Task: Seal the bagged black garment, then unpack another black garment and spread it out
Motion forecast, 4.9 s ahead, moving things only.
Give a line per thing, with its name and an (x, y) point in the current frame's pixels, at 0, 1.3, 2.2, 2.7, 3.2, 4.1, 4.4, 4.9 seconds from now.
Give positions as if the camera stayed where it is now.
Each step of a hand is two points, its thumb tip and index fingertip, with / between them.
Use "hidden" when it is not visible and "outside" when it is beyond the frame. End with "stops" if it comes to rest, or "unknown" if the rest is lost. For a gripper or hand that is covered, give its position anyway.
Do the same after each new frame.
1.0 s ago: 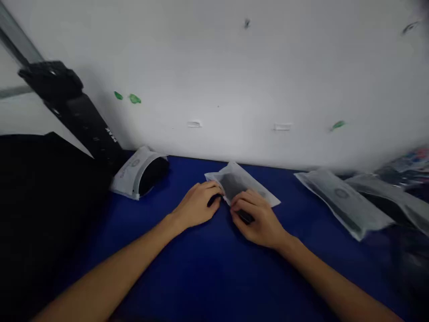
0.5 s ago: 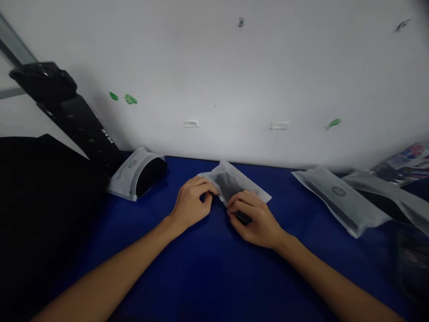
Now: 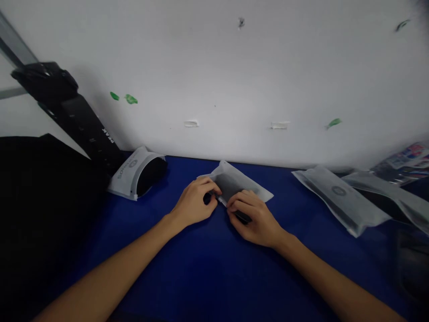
left hand: (213, 196)/(222, 196) (217, 203)/(226, 202) (216, 198)/(218, 177) stops

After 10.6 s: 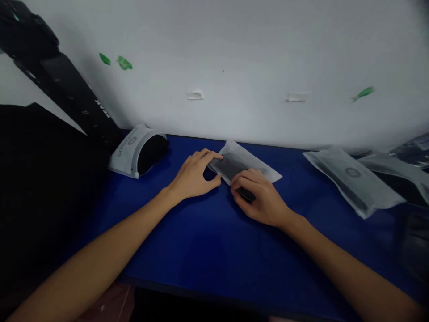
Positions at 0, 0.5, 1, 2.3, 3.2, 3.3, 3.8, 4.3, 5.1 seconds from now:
left hand: (219, 174)/(224, 160) (217, 174)/(224, 160) (217, 173)/(224, 161) (216, 177)/(235, 164) (217, 176)/(233, 158) stops
right hand: (235, 191)/(235, 196) (235, 191)/(235, 195) (238, 194)/(234, 200) (237, 200)/(229, 202) stops

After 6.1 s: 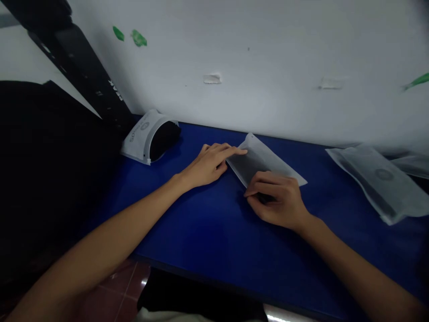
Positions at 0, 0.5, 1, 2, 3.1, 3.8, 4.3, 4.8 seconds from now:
frosted zip bag with black garment: (261, 166) (261, 168) (257, 168) (331, 156) (388, 155) (327, 151) (305, 153) (324, 151)
frosted ROCKBROS zip bag: (381, 182) (381, 182) (381, 182) (381, 182) (332, 157) (252, 161) (239, 155) (232, 149)
left hand: (222, 161)/(247, 152) (219, 157)/(245, 152) (219, 159)/(241, 153) (224, 153)/(236, 151) (324, 158)/(326, 164) (233, 171)/(235, 175) (232, 172)/(233, 180) (221, 156)/(223, 163)
right hand: (250, 190)/(248, 201) (253, 195)/(250, 204) (249, 185)/(252, 151) (308, 162)/(331, 141) (390, 138)/(387, 133) (305, 159)/(315, 137) (289, 158)/(301, 137) (259, 169)/(244, 168)

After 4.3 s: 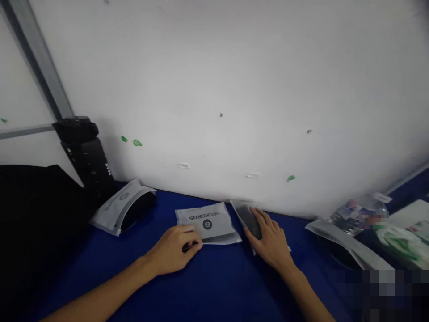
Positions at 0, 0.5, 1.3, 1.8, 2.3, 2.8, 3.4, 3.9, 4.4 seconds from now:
frosted ROCKBROS zip bag: (207, 224) (202, 219) (195, 222) (213, 220) (214, 222) (207, 230) (210, 233) (219, 234) (225, 236)
left hand: (200, 244)/(201, 251) (191, 227)/(193, 233) (200, 240)/(201, 246) (194, 232)/(195, 235) (197, 235)/(203, 231) (202, 248)/(208, 252) (207, 253)/(210, 254) (203, 246)/(209, 251) (205, 251)/(207, 256)
right hand: (247, 227)/(252, 209) (221, 240)/(209, 239) (221, 247)/(211, 245) (231, 239)/(225, 237) (228, 243)/(222, 244) (225, 249)/(218, 254) (219, 253)/(213, 257) (218, 254)/(211, 260) (217, 257)/(210, 262)

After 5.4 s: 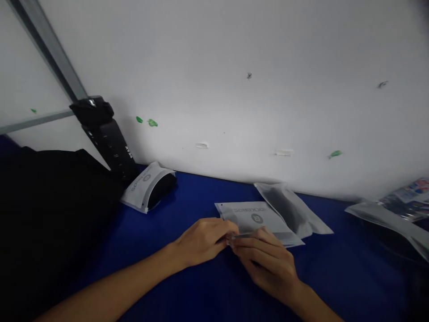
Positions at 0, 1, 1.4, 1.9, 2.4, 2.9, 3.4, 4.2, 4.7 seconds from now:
frosted ROCKBROS zip bag: (256, 222) (253, 215) (253, 214) (249, 213) (239, 215) (238, 212) (229, 209) (226, 206) (244, 230)
folded black garment: hidden hidden hidden hidden (240, 235) (230, 228) (227, 229) (230, 228) (219, 199)
left hand: (229, 238)/(236, 238) (229, 229)/(230, 229) (226, 224)/(225, 227) (218, 212)/(220, 214) (237, 240)/(240, 240) (212, 225)/(225, 214) (225, 236)/(237, 224) (215, 228)/(229, 226) (206, 203)/(211, 196)
right hand: (238, 246)/(233, 255) (245, 229)/(242, 231) (244, 229)/(241, 231) (250, 231)/(242, 227) (250, 235)/(243, 237) (243, 231)/(239, 218) (242, 231)/(233, 207) (237, 239)/(238, 204) (258, 221)/(248, 209)

